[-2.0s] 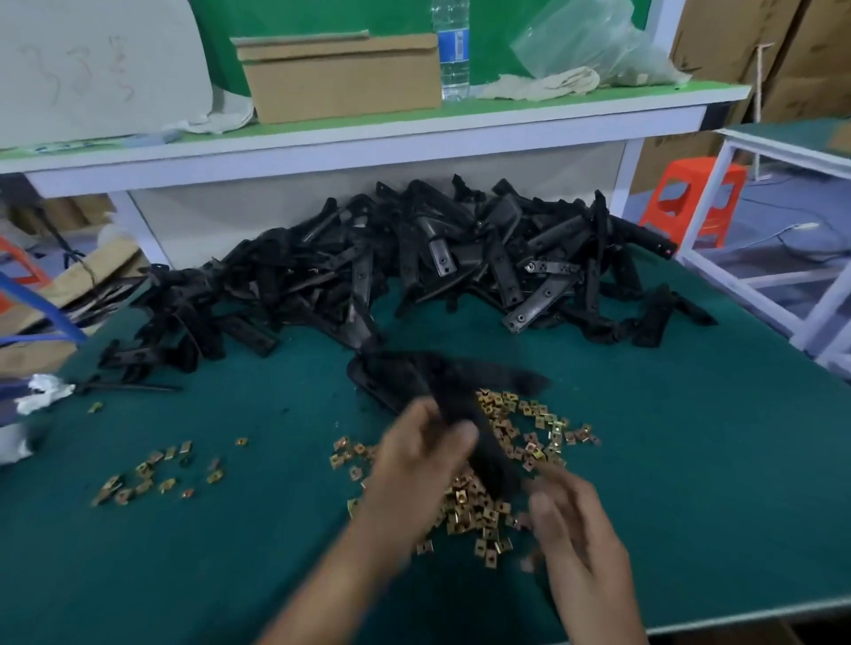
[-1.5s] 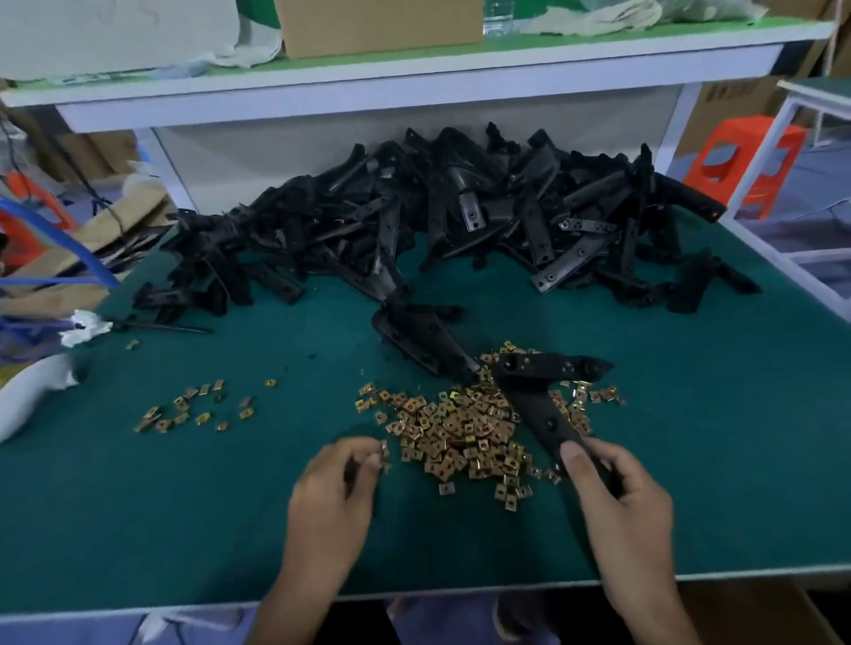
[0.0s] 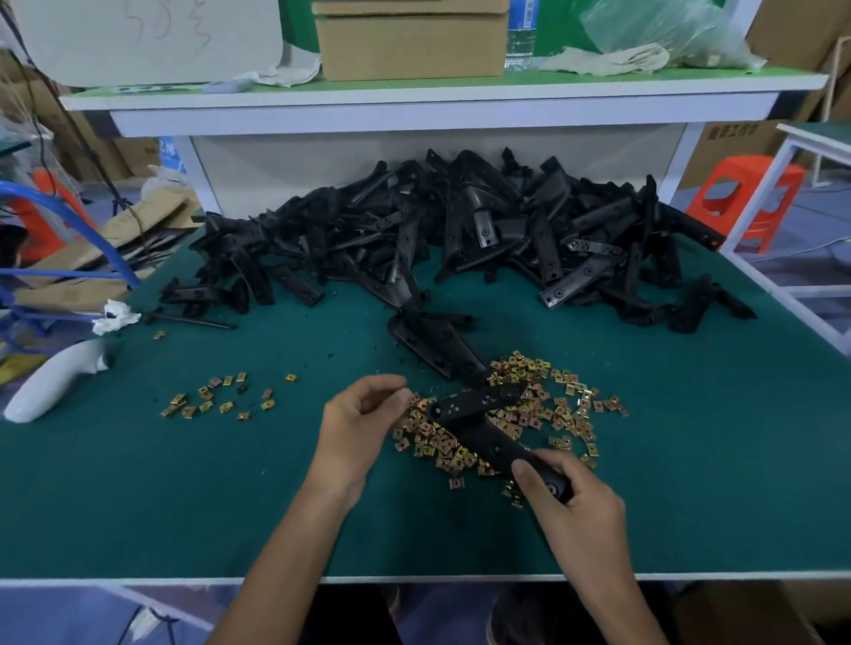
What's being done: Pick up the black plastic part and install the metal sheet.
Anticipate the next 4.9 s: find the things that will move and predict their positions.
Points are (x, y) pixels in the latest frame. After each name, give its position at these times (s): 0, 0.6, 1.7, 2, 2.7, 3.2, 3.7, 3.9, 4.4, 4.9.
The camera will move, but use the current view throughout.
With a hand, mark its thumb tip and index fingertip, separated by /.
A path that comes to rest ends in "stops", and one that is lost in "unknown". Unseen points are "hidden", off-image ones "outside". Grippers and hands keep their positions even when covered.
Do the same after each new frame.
small brass metal clip: (410, 395) (388, 404) (445, 403) (446, 410) (456, 398) (451, 403) (444, 410) (441, 411) hidden hidden
small brass metal clip: hidden hidden hidden hidden (406, 440) (401, 425) (443, 365) (452, 368) (471, 389) (470, 393)
left hand: (404, 395)/(404, 386) (382, 413)/(384, 400) (442, 402)/(454, 391) (454, 419)/(464, 394) (404, 437)/(402, 439) (389, 418)/(401, 419) (428, 362)/(445, 353) (442, 363)/(461, 359) (463, 384)/(477, 371) (465, 386)/(482, 371)

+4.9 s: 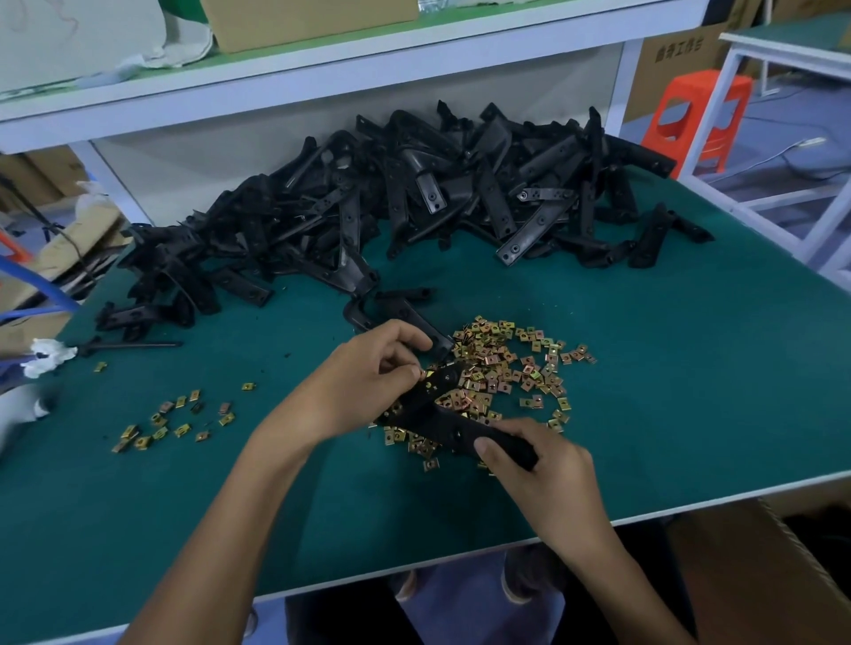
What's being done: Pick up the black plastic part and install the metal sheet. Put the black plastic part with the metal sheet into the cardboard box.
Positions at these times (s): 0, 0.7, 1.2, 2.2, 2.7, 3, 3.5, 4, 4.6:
black angled plastic part: (449, 428) (448, 437) (445, 444) outside hidden hidden hidden hidden hidden
black angled plastic part: (412, 317) (412, 317) (412, 317) (412, 317) (412, 317) (412, 317) (413, 317) (392, 316) (373, 339)
black angled plastic part: (377, 327) (377, 327) (377, 327) (377, 327) (377, 327) (377, 327) hidden hidden (303, 322)
small brass metal clip: hidden (391, 421) (388, 433) outside hidden hidden hidden hidden hidden
small brass metal clip: (425, 372) (424, 384) (422, 409) outside hidden hidden hidden hidden hidden
left hand: (420, 365)/(434, 347) (420, 380)/(441, 358) (425, 403)/(444, 376) (565, 446)/(555, 430) (475, 429)/(490, 431) (391, 351)/(385, 341) (402, 291)/(406, 293) (385, 319)/(389, 306) (394, 353)/(388, 342)
right hand: (483, 445)/(487, 433) (482, 442)/(484, 442) (480, 444)/(482, 445) outside outside (533, 436)/(526, 415) (532, 445)/(529, 439) stops

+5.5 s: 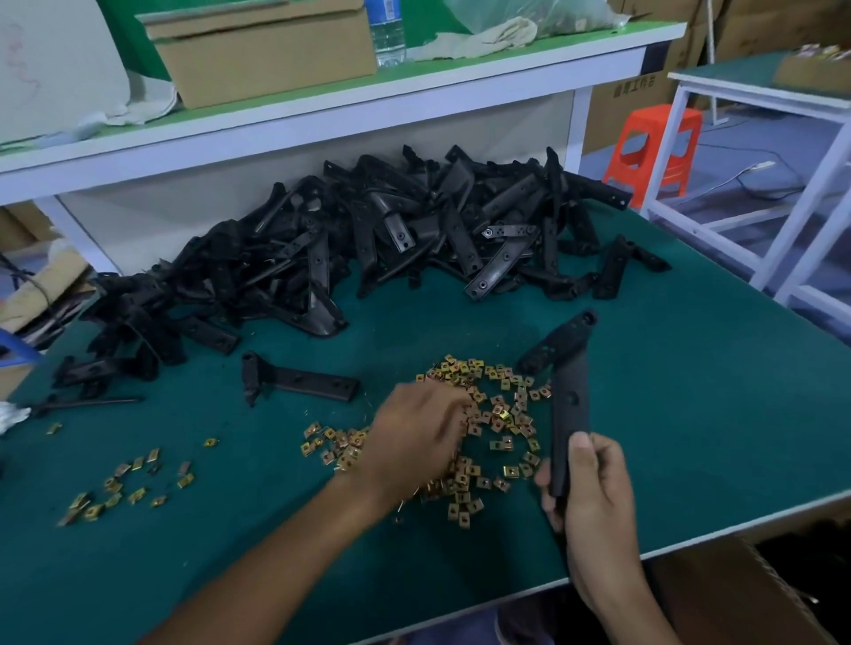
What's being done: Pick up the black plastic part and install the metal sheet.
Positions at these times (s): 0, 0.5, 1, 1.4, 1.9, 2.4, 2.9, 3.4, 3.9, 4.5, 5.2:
black angled plastic part: (570, 386) (524, 398) (509, 410) (490, 421) (475, 431) (507, 414) (497, 417) (496, 417) (488, 420) (485, 424) (469, 431)
small brass metal clip: hidden hidden (434, 393) (426, 412) (424, 434) (461, 404) (449, 412) (447, 418) (438, 424) (434, 429) (421, 442)
small brass metal clip: hidden hidden hidden hidden hidden hidden hidden (394, 400) (404, 367) (432, 382) (426, 391)
left hand: (459, 411)/(467, 398) (416, 377)/(418, 374) (423, 391)/(431, 383) (419, 417)/(433, 399) (420, 434)/(421, 406) (363, 389)/(378, 383) (402, 409)/(399, 411) (381, 387)/(395, 390) (400, 369)/(410, 359) (427, 386)/(436, 385) (431, 397)/(438, 394)
right hand: (580, 436)/(563, 454) (545, 449)/(533, 450) (530, 460)/(524, 453) (508, 470)/(513, 465) (490, 483)/(504, 477) (518, 462)/(523, 476) (512, 463)/(520, 474) (512, 467)/(519, 469) (509, 467)/(517, 469) (502, 472)/(511, 471) (491, 482)/(502, 479)

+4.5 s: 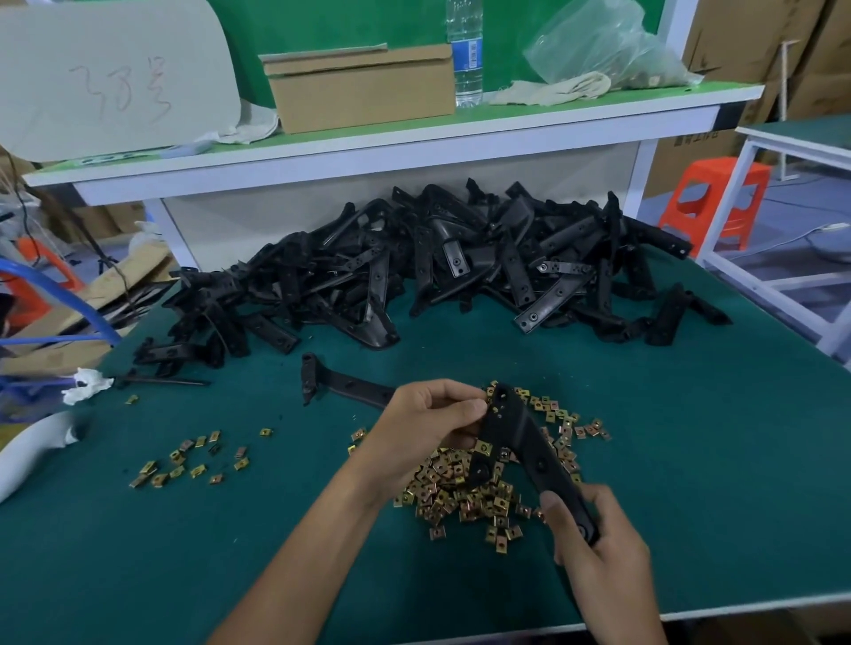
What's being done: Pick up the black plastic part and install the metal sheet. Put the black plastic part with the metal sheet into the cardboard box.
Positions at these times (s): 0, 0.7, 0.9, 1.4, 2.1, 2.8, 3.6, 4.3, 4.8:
black angled plastic part: (533, 451) (518, 455) (516, 458) (585, 488) outside hidden hidden hidden hidden
black angled plastic part: (348, 386) (348, 386) (348, 386) (348, 386) (348, 386) (348, 386) (553, 447) (543, 456) (539, 456)
small brass metal clip: (483, 448) (469, 459) hidden hidden hidden hidden hidden hidden hidden
small brass metal clip: (485, 403) (477, 410) (476, 418) hidden hidden hidden hidden hidden hidden
left hand: (481, 406)/(489, 406) (482, 417)/(489, 416) (480, 422)/(488, 424) (559, 429)/(551, 400) outside (319, 381)/(277, 386) (510, 418)/(514, 444) (442, 415)/(441, 411) (408, 404)/(420, 421)
right hand: (548, 500)/(555, 501) (536, 508)/(545, 509) (529, 509)/(546, 513) (572, 558)/(576, 542) outside (569, 516)/(564, 506) (550, 478)/(558, 462) (546, 498)/(552, 469) (538, 497)/(549, 474)

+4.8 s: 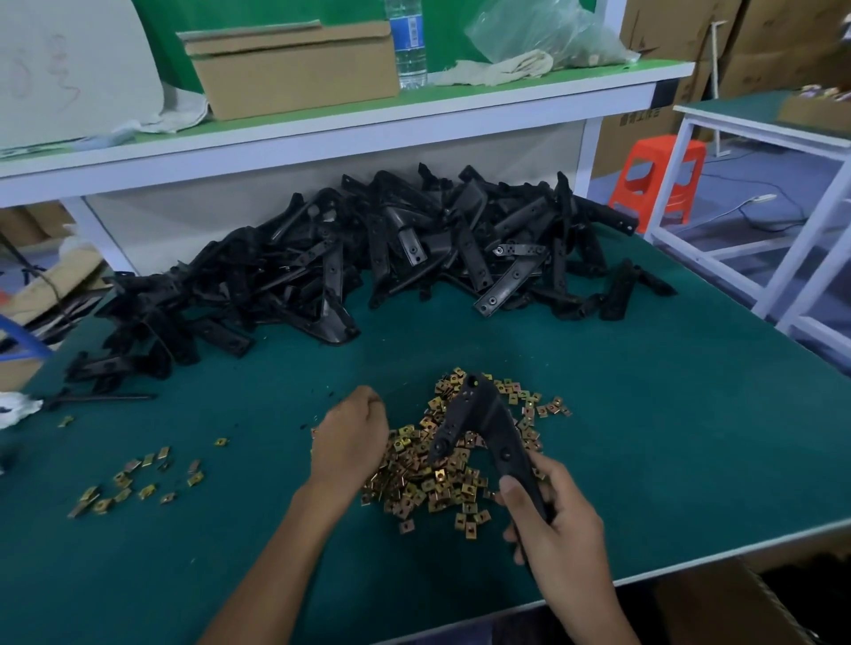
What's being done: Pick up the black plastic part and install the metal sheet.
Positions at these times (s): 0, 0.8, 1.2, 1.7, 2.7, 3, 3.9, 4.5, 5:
black angled plastic part: (501, 440) (452, 421) (437, 417) (424, 428) (429, 431) (432, 431) (417, 439) (414, 442) (415, 449)
small brass metal clip: hidden (386, 406) (403, 420) (401, 432) (407, 435) (408, 435) (395, 453) (393, 456) (398, 463)
small brass metal clip: hidden hidden hidden hidden hidden (349, 432) (385, 420) (384, 413) (388, 423)
left hand: (370, 399)/(383, 416) (391, 411)/(392, 399) (404, 424)/(402, 412) (402, 433)/(399, 416) (324, 427)/(331, 423) (347, 430)/(343, 427) (381, 419)/(388, 405) (380, 415)/(392, 413) (387, 420)/(385, 443)
right hand: (503, 481)/(512, 457) (480, 461)/(481, 420) (471, 461)/(475, 420) (464, 476)/(466, 430) (469, 473)/(473, 431) (469, 474)/(475, 431) (459, 481)/(458, 438) (458, 482)/(457, 440) (462, 486)/(452, 447)

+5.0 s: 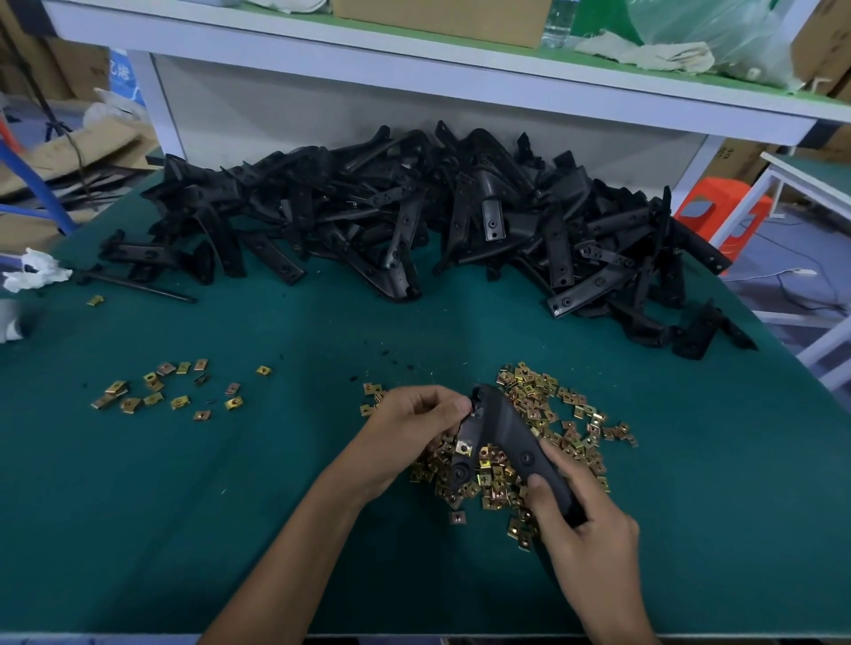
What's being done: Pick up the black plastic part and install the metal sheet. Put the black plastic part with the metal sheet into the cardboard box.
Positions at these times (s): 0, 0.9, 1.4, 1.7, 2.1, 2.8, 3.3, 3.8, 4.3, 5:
black angled plastic part: (519, 447) (532, 442) outside outside hidden hidden hidden hidden hidden hidden
black angled plastic part: (396, 281) (396, 281) (396, 281) (396, 281) (396, 281) (398, 268) (430, 324) (504, 500) (507, 495) (510, 482)
small brass metal clip: (463, 448) hidden hidden outside hidden hidden hidden hidden hidden hidden
small brass metal clip: (471, 406) (482, 401) (729, 596) outside hidden hidden hidden hidden hidden hidden
left hand: (468, 401)/(466, 427) (500, 417)/(470, 435) (752, 634)/(727, 586) outside (676, 629)/(719, 613) (415, 288)/(381, 256) (417, 331)/(430, 318) (446, 406)/(451, 414) (416, 381)/(415, 389) (452, 372)/(459, 369)
right hand: (527, 491)/(531, 449) (534, 488)/(546, 438) outside outside outside (583, 521)/(563, 531) (586, 500)/(598, 488) (551, 498)/(552, 500) (555, 495)/(555, 494) (553, 494)/(557, 487)

